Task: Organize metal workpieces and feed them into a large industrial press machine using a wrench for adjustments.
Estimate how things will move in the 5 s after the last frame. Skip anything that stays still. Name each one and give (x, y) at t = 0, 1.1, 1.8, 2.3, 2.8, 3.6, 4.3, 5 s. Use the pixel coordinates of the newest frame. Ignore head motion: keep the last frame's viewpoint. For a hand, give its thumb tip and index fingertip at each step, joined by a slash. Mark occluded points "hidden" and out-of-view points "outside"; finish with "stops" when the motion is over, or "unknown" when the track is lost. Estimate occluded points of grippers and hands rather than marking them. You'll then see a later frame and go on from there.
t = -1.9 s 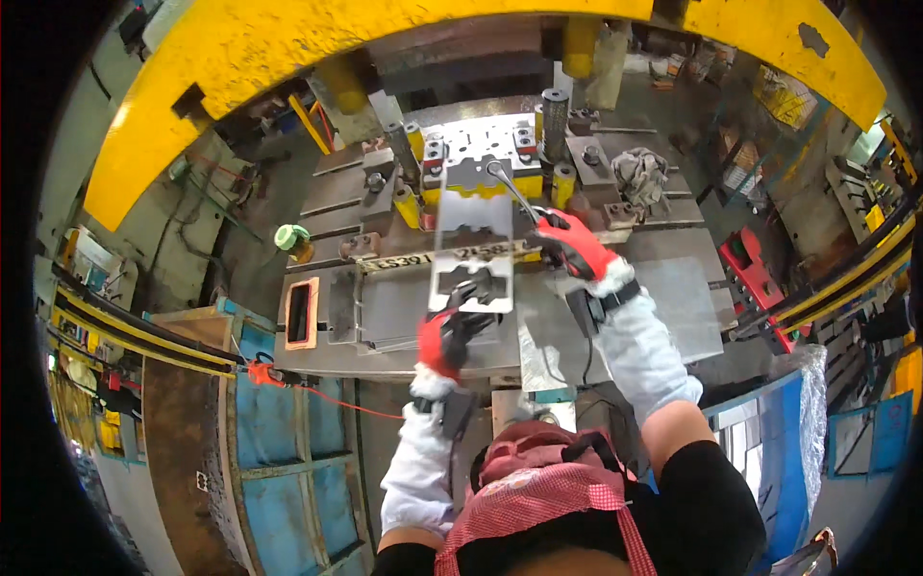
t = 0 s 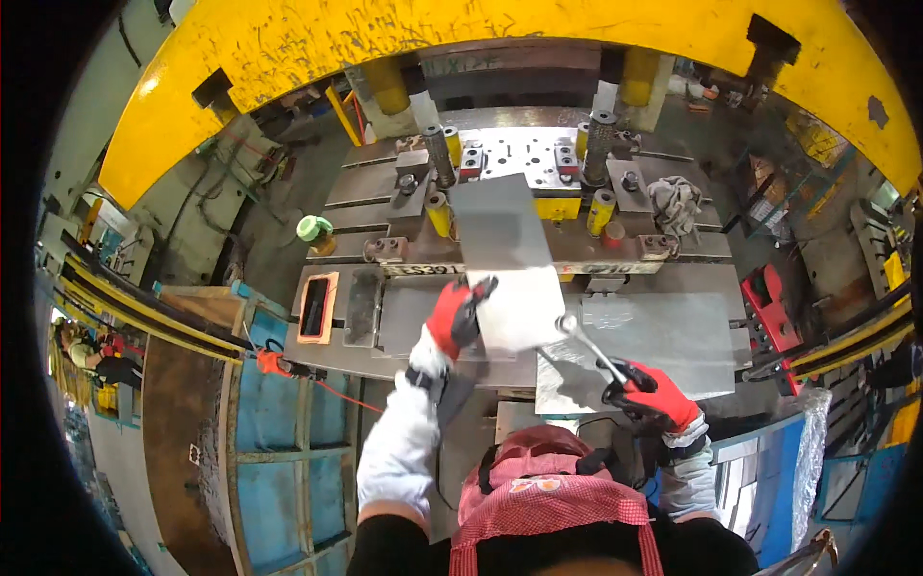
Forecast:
long metal wrench-like pickup tool: (596, 353) (575, 276) (579, 276) (577, 278) (577, 277) (578, 258) (641, 314) (660, 346)
rectangular metal sheet: (509, 264) (516, 207) (522, 204) (522, 204) (527, 242) (526, 205) (519, 209) (526, 179)
small stamped metal piece: hidden hidden hidden hidden hidden hidden (609, 272) (607, 311)
left hand: (487, 307)/(493, 285) (480, 244)/(496, 240) (491, 239)/(507, 237) (487, 240)/(503, 238) (488, 243)/(499, 243) (496, 239)/(515, 246) (489, 245)/(505, 247) (501, 208)/(513, 202)
right hand: (622, 397)/(609, 364) (588, 322)/(581, 320) (591, 328)/(577, 322) (587, 322)/(580, 317) (592, 318)/(577, 314) (593, 302)/(587, 298) (643, 349)/(639, 321) (650, 369)/(650, 364)

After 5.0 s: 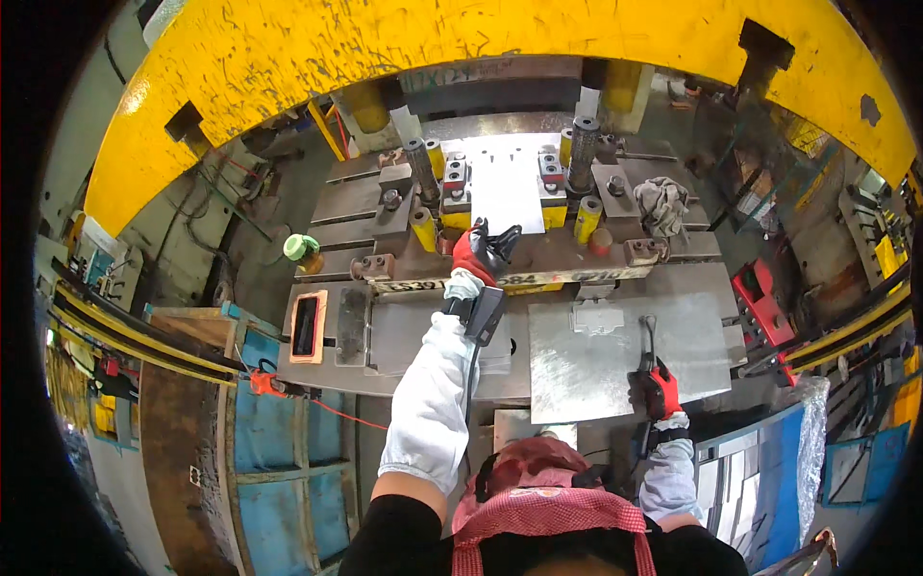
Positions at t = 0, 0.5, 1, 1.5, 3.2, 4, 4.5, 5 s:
long metal wrench-like pickup tool: (652, 348) (652, 349) (651, 350) (650, 349) (535, 183) (619, 325) (551, 344) (526, 204)
rectangular metal sheet: (506, 190) (503, 190) (503, 190) (503, 190) (503, 190) (447, 336) (511, 323) (504, 209)
small stamped metal piece: hidden hidden hidden hidden (507, 161) (593, 316) stops
left hand: (483, 221)/(495, 214) (432, 407)/(419, 388) (418, 406)/(406, 386) (416, 404)/(403, 387) (495, 269)/(516, 261) (406, 294)/(402, 291) (423, 253)/(455, 256) (484, 257)/(516, 259)
right hand: (643, 371)/(643, 366) (646, 368)/(644, 371) (645, 368)/(644, 371) (645, 368)/(644, 369) (547, 212)/(542, 206) (626, 371)/(624, 340) (584, 381)/(570, 347) (546, 235)/(530, 230)

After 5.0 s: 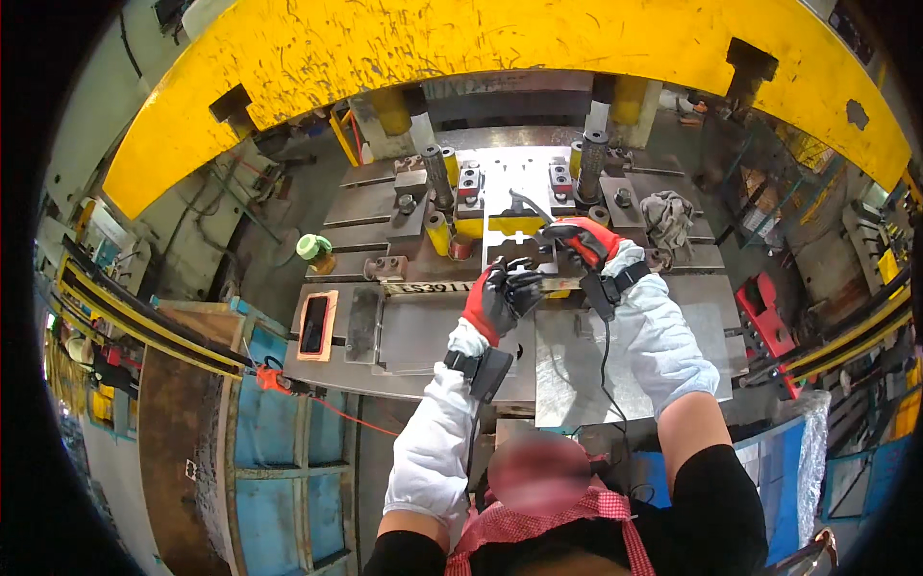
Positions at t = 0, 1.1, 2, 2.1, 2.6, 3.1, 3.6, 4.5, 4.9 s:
long metal wrench-like pickup tool: (539, 212) (673, 351) (672, 350) (673, 351) (667, 349) (593, 256) (573, 357) (537, 319) (529, 322)
rectangular metal sheet: (518, 216) (518, 217) (516, 220) (519, 251) (514, 220) (520, 231) (429, 395) hidden hidden
small stamped metal piece: hidden hidden hidden hidden hidden (519, 192) (528, 328) hidden hidden
left hand: (497, 261)/(528, 264) (502, 261)/(528, 259) (499, 261)/(526, 261) (499, 262)/(527, 262) (496, 260)/(524, 262) (492, 286)/(513, 281) (375, 455)/(377, 442) (434, 425)/(444, 410) (466, 370)/(481, 357)
right hand: (557, 242)/(542, 236) (655, 364)/(658, 365) (653, 366)/(658, 362) (653, 366)/(659, 361) (653, 364)/(657, 362) (591, 302)/(597, 275) (600, 391)/(586, 364) (564, 344)/(560, 336) (560, 351)/(562, 345)

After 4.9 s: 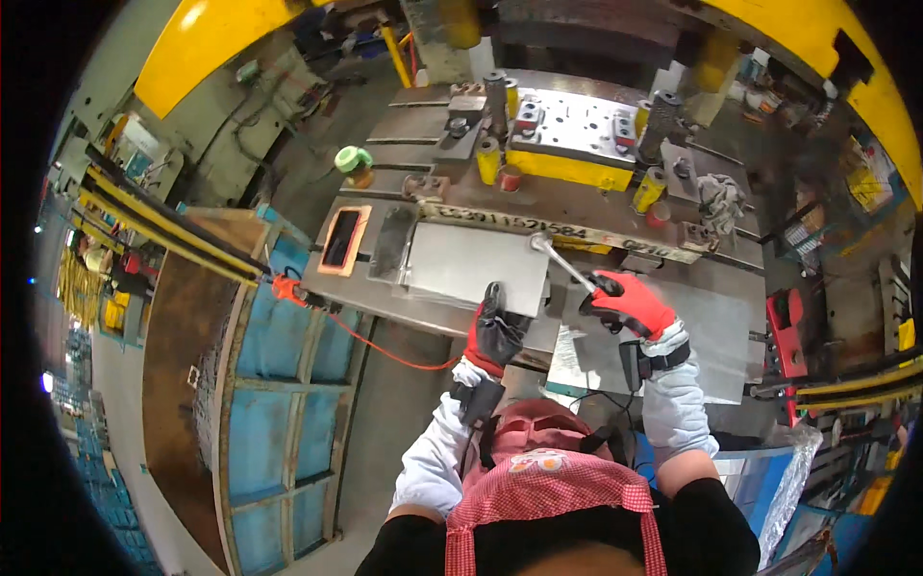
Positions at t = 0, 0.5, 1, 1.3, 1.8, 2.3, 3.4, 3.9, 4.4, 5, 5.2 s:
long metal wrench-like pickup tool: (570, 268) (636, 300) (632, 249) (625, 246) (626, 249) (625, 250) (625, 254) (627, 249) (609, 138) (656, 315) (654, 319)
rectangular metal sheet: (477, 268) (571, 194) (587, 166) (576, 163) (576, 163) (574, 163) (582, 211) (576, 165) (572, 173) (578, 146) (579, 143)
small stamped metal piece: hidden hidden hidden hidden hidden hidden hidden hidden (580, 114) (632, 290) (632, 290)
left hand: (492, 305)/(511, 295) (532, 241)/(544, 225) (550, 191)/(567, 194) (541, 193)/(561, 195) (547, 192)/(566, 192) (546, 191)/(564, 191) (543, 193)/(563, 187) (547, 194)/(564, 192) (538, 200)/(554, 202) (546, 168)/(561, 168) (545, 161)/(560, 161)
right hand: (595, 305)/(598, 299) (642, 354)/(637, 317) (648, 297)/(642, 291) (643, 292)/(638, 286) (643, 293)/(640, 287) (640, 292)/(640, 288) (639, 290)/(625, 279) (634, 290)/(634, 290) (617, 173)/(612, 162) (653, 340)/(650, 327) (650, 348)/(650, 329)

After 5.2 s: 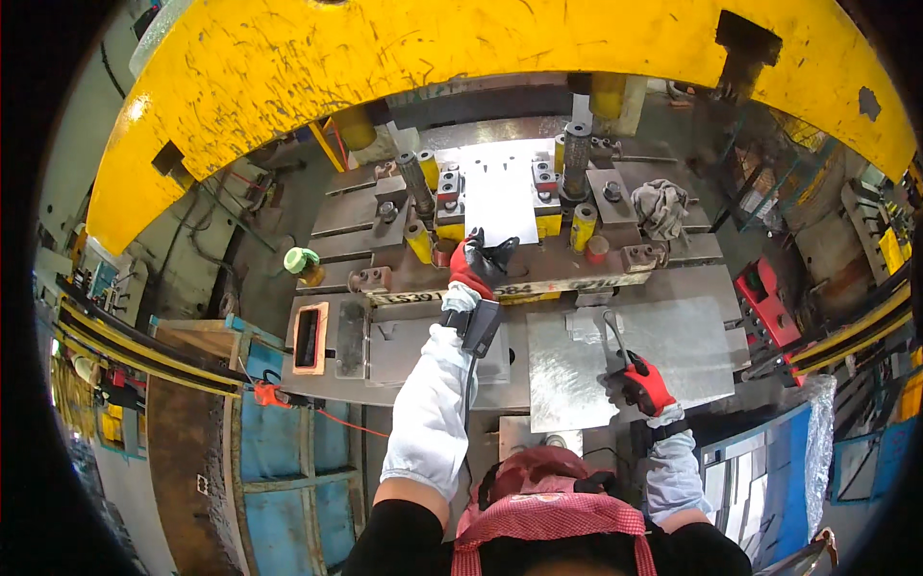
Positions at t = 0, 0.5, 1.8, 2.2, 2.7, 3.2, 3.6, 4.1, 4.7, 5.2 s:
long metal wrench-like pickup tool: (622, 346) (675, 351) (679, 353) (678, 353) (676, 352) (667, 326) (528, 193) (640, 315) (536, 385) (545, 242)
rectangular metal sheet: (500, 200) (493, 202) (493, 202) (493, 202) (493, 202) (493, 202) (493, 202) (485, 207) (497, 380) (513, 253)
small stamped metal piece: hidden hidden hidden hidden hidden hidden (498, 169) (600, 273) (592, 330) (592, 330)
left hand: (473, 226)/(489, 221) (384, 365)/(385, 346) (405, 409)/(393, 390) (404, 409)/(392, 389) (403, 409)/(391, 390) (394, 434)/(380, 415) (482, 305)/(483, 285) (458, 266)/(470, 265) (461, 322)/(467, 314) (440, 280)/(470, 289)
right hand: (624, 375)/(620, 356) (662, 368)/(661, 374) (669, 363)/(664, 378) (667, 363)/(662, 375) (662, 365)/(661, 370) (649, 363)/(659, 337) (541, 232)/(531, 221) (648, 360)/(640, 332) (581, 420)/(572, 369) (563, 285)/(548, 273)

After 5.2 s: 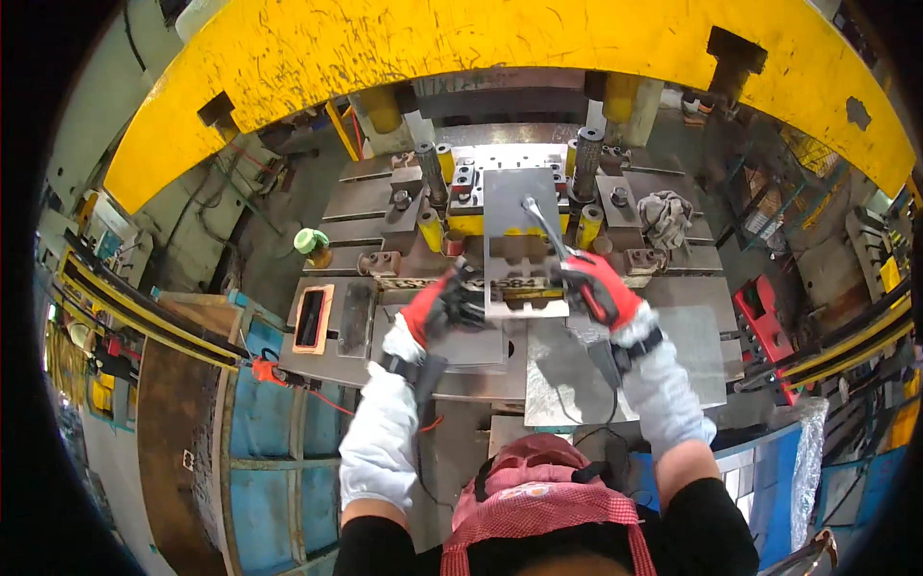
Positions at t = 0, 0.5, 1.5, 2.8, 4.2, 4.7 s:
long metal wrench-like pickup tool: (552, 236) (539, 209) (693, 368) (692, 369) (622, 358) (559, 327)
rectangular metal sheet: (522, 242) (510, 216) (510, 218) hidden (229, 428) hidden
small stamped metal piece: hidden hidden hidden hidden (596, 330) (545, 350)
left hand: (449, 266)/(477, 277) (489, 255)/(513, 250) (493, 252)/(516, 250) (488, 253)/(511, 251) (249, 441)/(254, 431) (353, 421)/(357, 410)
right hand: (567, 278)/(554, 267) (544, 233)/(541, 223) (681, 373)/(678, 380) (676, 373)/(677, 377) (628, 390)/(624, 370) (576, 362)/(572, 337)

